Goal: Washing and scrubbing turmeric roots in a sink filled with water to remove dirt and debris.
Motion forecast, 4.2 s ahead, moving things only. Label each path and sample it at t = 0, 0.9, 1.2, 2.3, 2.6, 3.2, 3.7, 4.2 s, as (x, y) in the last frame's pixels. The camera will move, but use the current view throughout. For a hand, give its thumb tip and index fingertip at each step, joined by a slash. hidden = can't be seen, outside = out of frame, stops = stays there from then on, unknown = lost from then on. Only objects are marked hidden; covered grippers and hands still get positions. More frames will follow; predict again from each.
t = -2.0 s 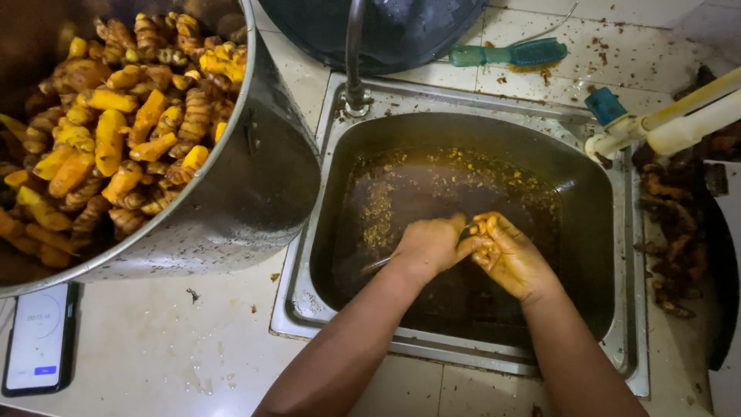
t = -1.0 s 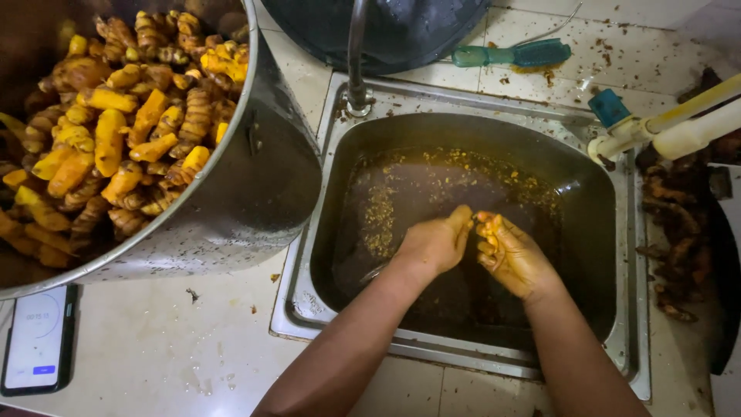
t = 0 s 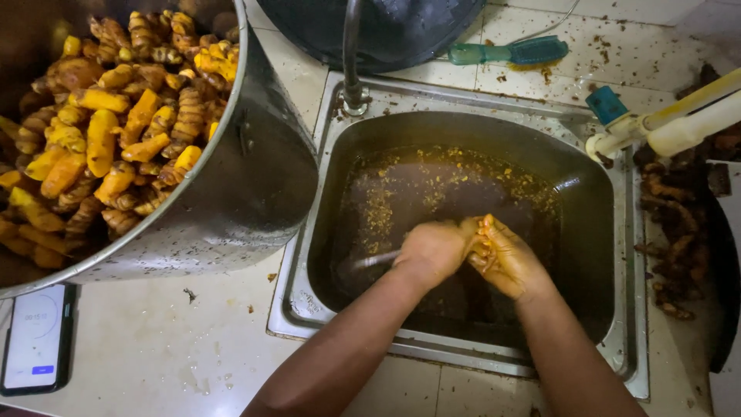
small metal knife: (382, 258) (377, 257) (376, 261) hidden hidden hidden hidden (462, 222)
left hand: (468, 238)/(460, 237) (470, 237)/(453, 240) (475, 234)/(459, 230) (463, 219)/(468, 212) (464, 226)/(469, 219) (474, 233)/(479, 252) (445, 237)/(424, 216) (469, 229)/(464, 214)
right hand: (484, 215)/(476, 221) (485, 215)/(476, 212) (481, 221)/(476, 213) (478, 227)/(479, 215) (476, 234)/(480, 219) (482, 240)/(487, 229) (480, 228)/(482, 214) (479, 225)/(478, 211)

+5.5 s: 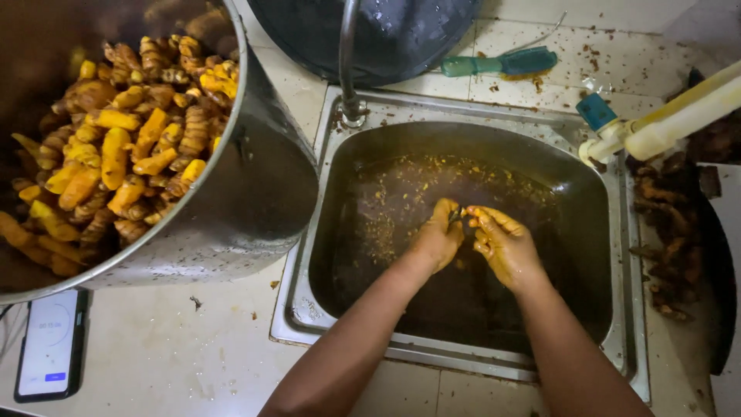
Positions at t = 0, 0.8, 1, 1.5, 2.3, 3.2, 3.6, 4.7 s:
small metal knife: (455, 217) hidden hidden hidden hidden hidden (425, 218) (417, 214)
small turmeric root piece: (472, 219) (213, 58) hidden hidden hidden hidden hidden hidden
knobbly bunch of turmeric roots: hidden hidden hidden hidden (453, 278) (428, 279) (427, 249) (452, 253)
left hand: (462, 225)/(461, 215) (408, 238)/(410, 210) (401, 246)/(406, 235) (401, 223)/(391, 193) (394, 220)/(394, 209) (448, 284)/(443, 284) (434, 244)/(437, 241) (427, 232)/(415, 222)
right hand: (478, 218)/(473, 208) (200, 77)/(164, 37) (149, 80)/(55, 10) (458, 218)/(465, 211) (457, 238)/(431, 255) (485, 247)/(488, 233) (473, 263)/(464, 237) (464, 235)/(445, 245)

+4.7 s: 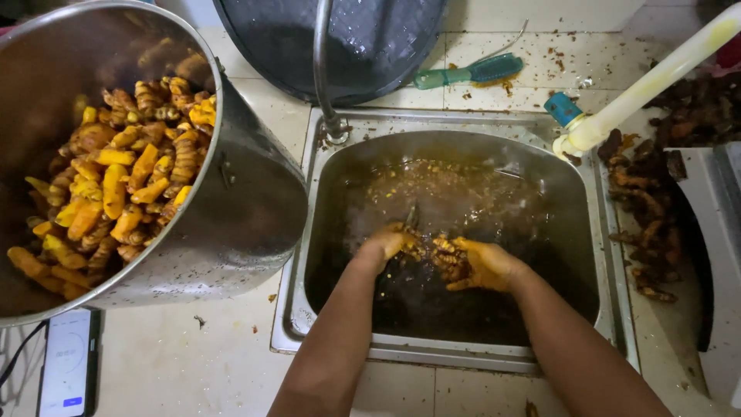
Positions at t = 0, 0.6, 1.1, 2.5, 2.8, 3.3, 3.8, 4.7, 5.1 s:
small metal knife: (410, 222) (435, 234) (425, 225) (375, 261) (373, 270) (372, 271) (372, 272) (373, 272) (374, 264)
knobbly bunch of turmeric roots: (446, 257) (441, 258) (451, 243) (456, 233) (455, 238) (460, 235) stops
left hand: (419, 239)/(409, 230) (439, 257)/(433, 246) (444, 226)/(435, 216) (457, 246)/(434, 223) (454, 246)/(432, 236) (457, 246)/(438, 241) (457, 248)/(445, 248) (457, 242)/(436, 234) (454, 251)/(444, 250)
right hand: (455, 239)/(438, 250) (444, 256)/(440, 252) (456, 225)/(449, 234) (460, 221)/(457, 225) (456, 223)/(456, 226) (460, 220)/(463, 222) (458, 223)/(462, 225) (466, 215)/(463, 218) (470, 214)/(465, 217)

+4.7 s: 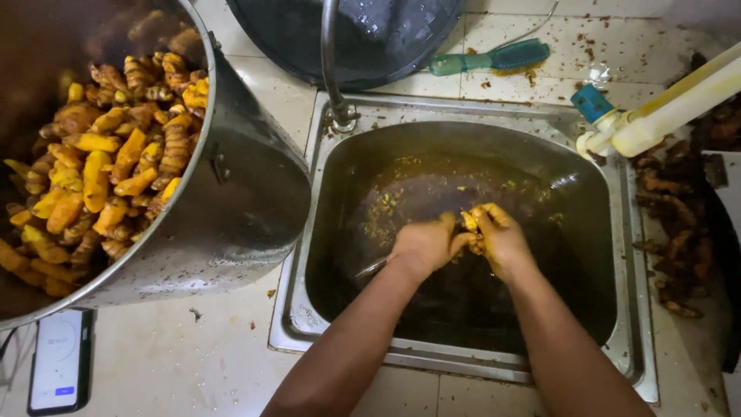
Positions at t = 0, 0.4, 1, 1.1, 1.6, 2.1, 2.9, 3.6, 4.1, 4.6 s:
left hand: (466, 239)/(444, 229) (463, 248)/(452, 246) (470, 242)/(449, 231) (468, 242)/(450, 239) (471, 241)/(450, 229) (475, 241)/(446, 222) (474, 241)/(450, 231) (458, 241)/(447, 236) (464, 246)/(449, 232) (467, 245)/(455, 240)

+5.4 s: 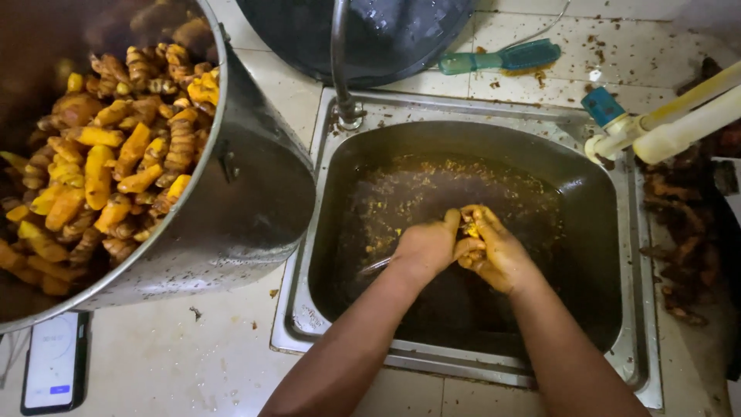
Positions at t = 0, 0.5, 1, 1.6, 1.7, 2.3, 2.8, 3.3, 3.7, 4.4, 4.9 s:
small metal knife: (380, 264) (374, 271) (376, 275) (378, 278) (376, 277) (377, 267) (372, 261) hidden hidden hidden (443, 207)
left hand: (468, 244)/(450, 224) (478, 240)/(442, 220) (469, 241)/(454, 223) (462, 242)/(453, 225) (455, 243)/(449, 229) (465, 242)/(450, 229) (467, 241)/(441, 238) (427, 226)/(408, 244) (447, 224)/(426, 219) (443, 241)/(442, 210) (454, 233)/(451, 211)
right hand: (475, 212)/(464, 212) (479, 216)/(469, 217) (476, 221)/(475, 221) (480, 216)/(483, 217) (476, 218)/(481, 219) (475, 219)/(471, 215) (475, 219)/(467, 216) (468, 238)/(473, 239) (482, 215)/(473, 207) (473, 216)/(472, 212) (469, 221)/(465, 222)

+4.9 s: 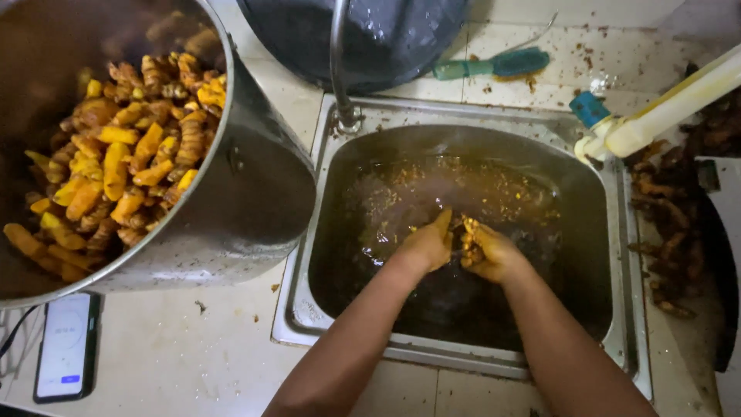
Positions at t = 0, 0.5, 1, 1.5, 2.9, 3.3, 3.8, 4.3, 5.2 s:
small metal knife: (441, 208) (380, 260) (379, 264) (376, 273) hidden hidden hidden hidden hidden
knobbly bunch of turmeric roots: (469, 240) (468, 245) (469, 242) (472, 237) (469, 219) (471, 220) (475, 226) (470, 231) (472, 222)
left hand: (452, 234)/(450, 213) (443, 240)/(462, 214) (444, 241)/(454, 218) (468, 232)/(448, 229) (459, 220)/(452, 192) (465, 224)/(462, 200) (465, 223)/(467, 213) (457, 233)/(462, 222) (457, 236)/(462, 218)
right hand: (468, 224)/(464, 225) (467, 227)/(465, 233) (471, 222)/(466, 227) (475, 215)/(470, 220) (474, 217)/(482, 207) (471, 221)/(481, 211) (479, 218)/(479, 201) (473, 218)/(466, 199) (477, 219)/(471, 201)

